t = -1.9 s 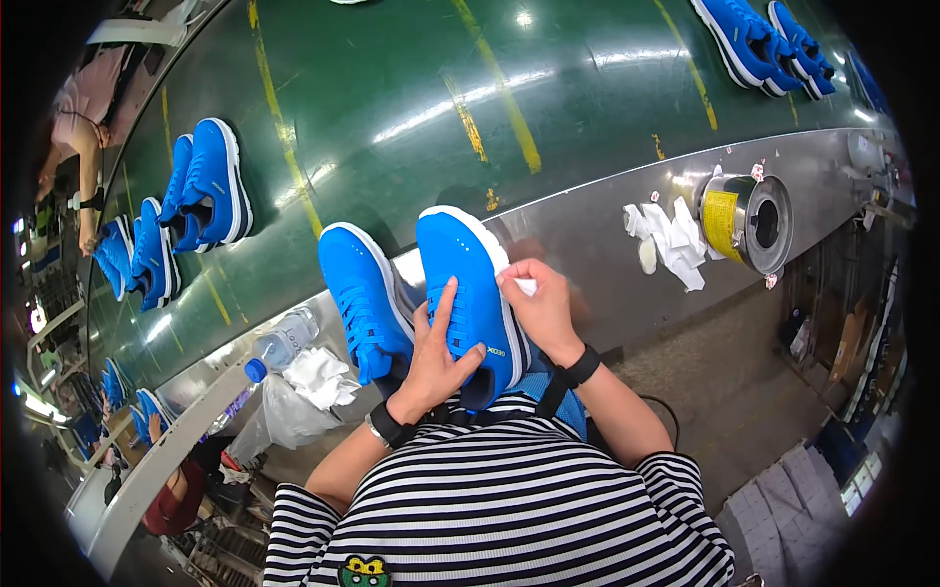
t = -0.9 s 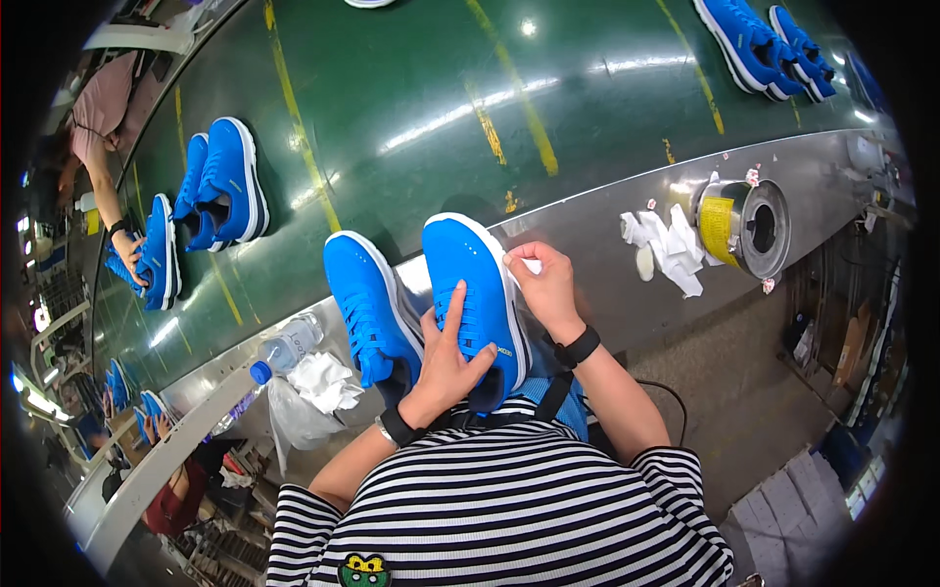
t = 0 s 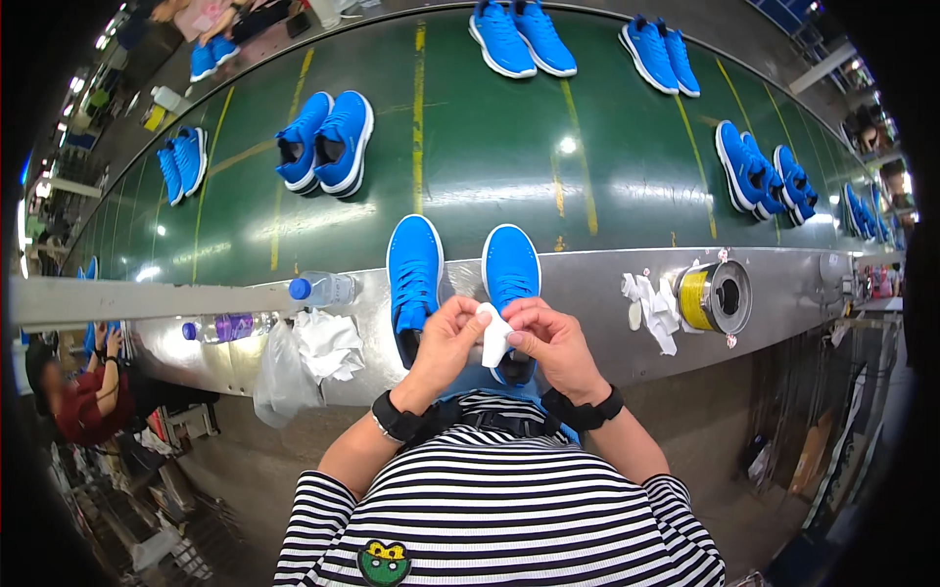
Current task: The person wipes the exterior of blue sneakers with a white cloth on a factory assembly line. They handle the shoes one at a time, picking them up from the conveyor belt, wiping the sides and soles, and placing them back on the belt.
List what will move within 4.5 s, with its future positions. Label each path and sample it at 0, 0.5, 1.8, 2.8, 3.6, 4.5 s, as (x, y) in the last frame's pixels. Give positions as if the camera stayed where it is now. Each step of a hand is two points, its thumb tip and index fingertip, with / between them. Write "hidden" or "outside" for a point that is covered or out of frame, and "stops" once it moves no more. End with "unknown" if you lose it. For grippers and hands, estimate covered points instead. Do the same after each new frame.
white wiping cloth: (492, 335) (488, 320) (548, 306) (575, 317) (533, 302) (540, 304)
clear bottle with blue cap: (323, 289) (327, 287) (503, 217) (327, 263) (353, 287) (353, 287)
left hand: (487, 316)/(488, 316) (348, 296)/(301, 287) (508, 262)/(560, 252) (343, 266)/(309, 239) (512, 308)/(466, 260) (507, 311)/(463, 266)
right hand: (511, 333)/(509, 326) (493, 308)/(490, 301) (554, 291)/(551, 286) (576, 309)/(572, 302) (528, 293)/(528, 292) (534, 297)/(533, 296)

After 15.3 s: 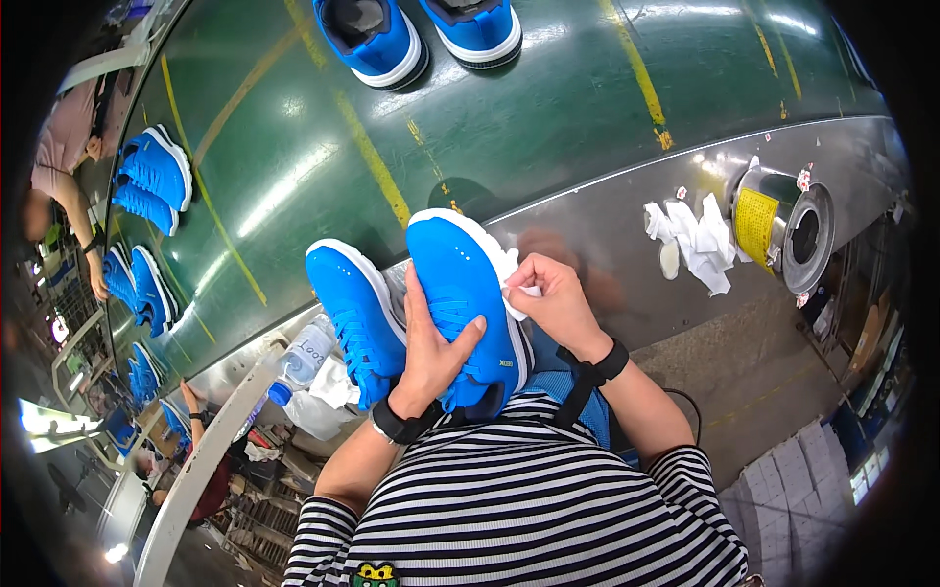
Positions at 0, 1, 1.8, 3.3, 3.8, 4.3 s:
blue sneaker with white sole: (467, 304) (467, 307) (469, 320) (477, 311) (486, 350) (512, 379)
blue sneaker with white sole: (355, 316) (355, 316) (355, 316) (355, 316) (376, 333) (406, 374)
white wiping cloth: (515, 285) (519, 300) (606, 267) (598, 283) stops
left hand: (478, 322)/(412, 265) (476, 324)/(412, 267) (482, 308)/(410, 256) (361, 383)/(351, 375) (391, 357)/(356, 332) (405, 378)/(369, 367)
right hand: (505, 289)/(511, 287) (509, 302)/(514, 300) (606, 281)/(602, 271) (510, 334)/(525, 271) (530, 358)/(536, 292) (548, 355)/(568, 312)

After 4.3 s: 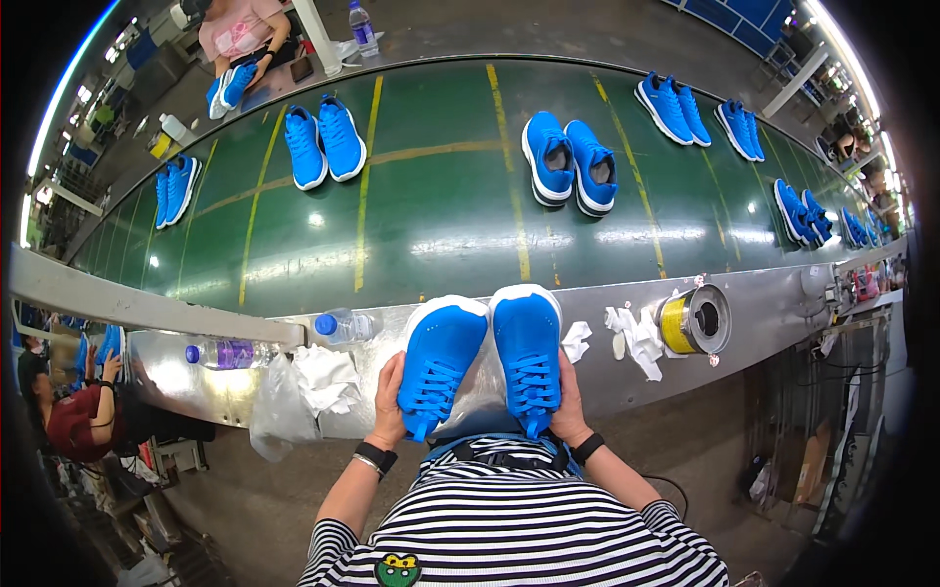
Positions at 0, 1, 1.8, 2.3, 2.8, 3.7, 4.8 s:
blue sneaker with white sole: (529, 357) (501, 326) (501, 318) (685, 217) (714, 184) (735, 194) (735, 194)
blue sneaker with white sole: (438, 361) (440, 333) (447, 328) (640, 208) (685, 189) (712, 194) (712, 194)
blue sneaker with white sole: (548, 158) (548, 158) (548, 158) (548, 158) (615, 132) (485, 252) (439, 369)
blue sneaker with white sole: (590, 167) (590, 167) (590, 167) (590, 167) (590, 167) (545, 272) (515, 360)
left hand: (416, 386)/(403, 353) (423, 318)/(429, 310) (447, 376)/(438, 345) (478, 296)/(480, 276) (596, 205)/(605, 180) (481, 375)/(493, 345) (432, 401)/(437, 381)
right hand: (536, 386)/(558, 349) (525, 310)/(515, 322) (479, 416)/(469, 385) (666, 264)/(666, 232) (701, 238)/(701, 222) (668, 305)/(664, 288) (536, 389)/(531, 370)

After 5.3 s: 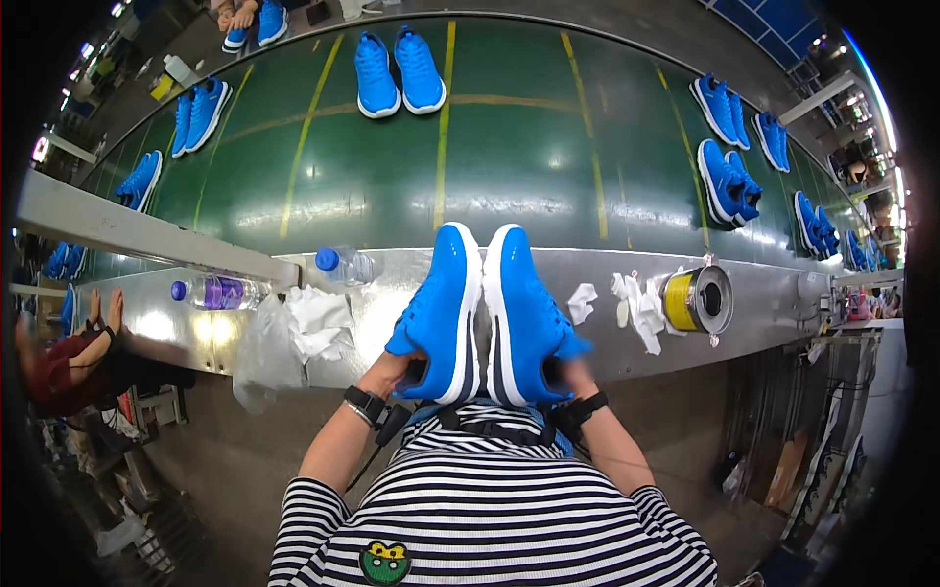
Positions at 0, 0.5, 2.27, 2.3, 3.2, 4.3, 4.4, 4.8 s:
blue sneaker with white sole: (442, 316) (431, 316) (424, 320) (425, 321) (436, 357) (440, 357) stops
left hand: (429, 351)/(434, 324) (409, 360)/(397, 303) (403, 342)/(395, 329) (404, 343)/(396, 330) (431, 340)/(440, 331) (435, 345)/(436, 332) stops
right hand: (550, 336)/(535, 326) (552, 360)/(565, 317) (620, 292)/(621, 285) (626, 291)/(627, 285) (425, 280)/(426, 279) (422, 293)/(425, 293) (425, 281)/(428, 281) (423, 288)/(427, 288)

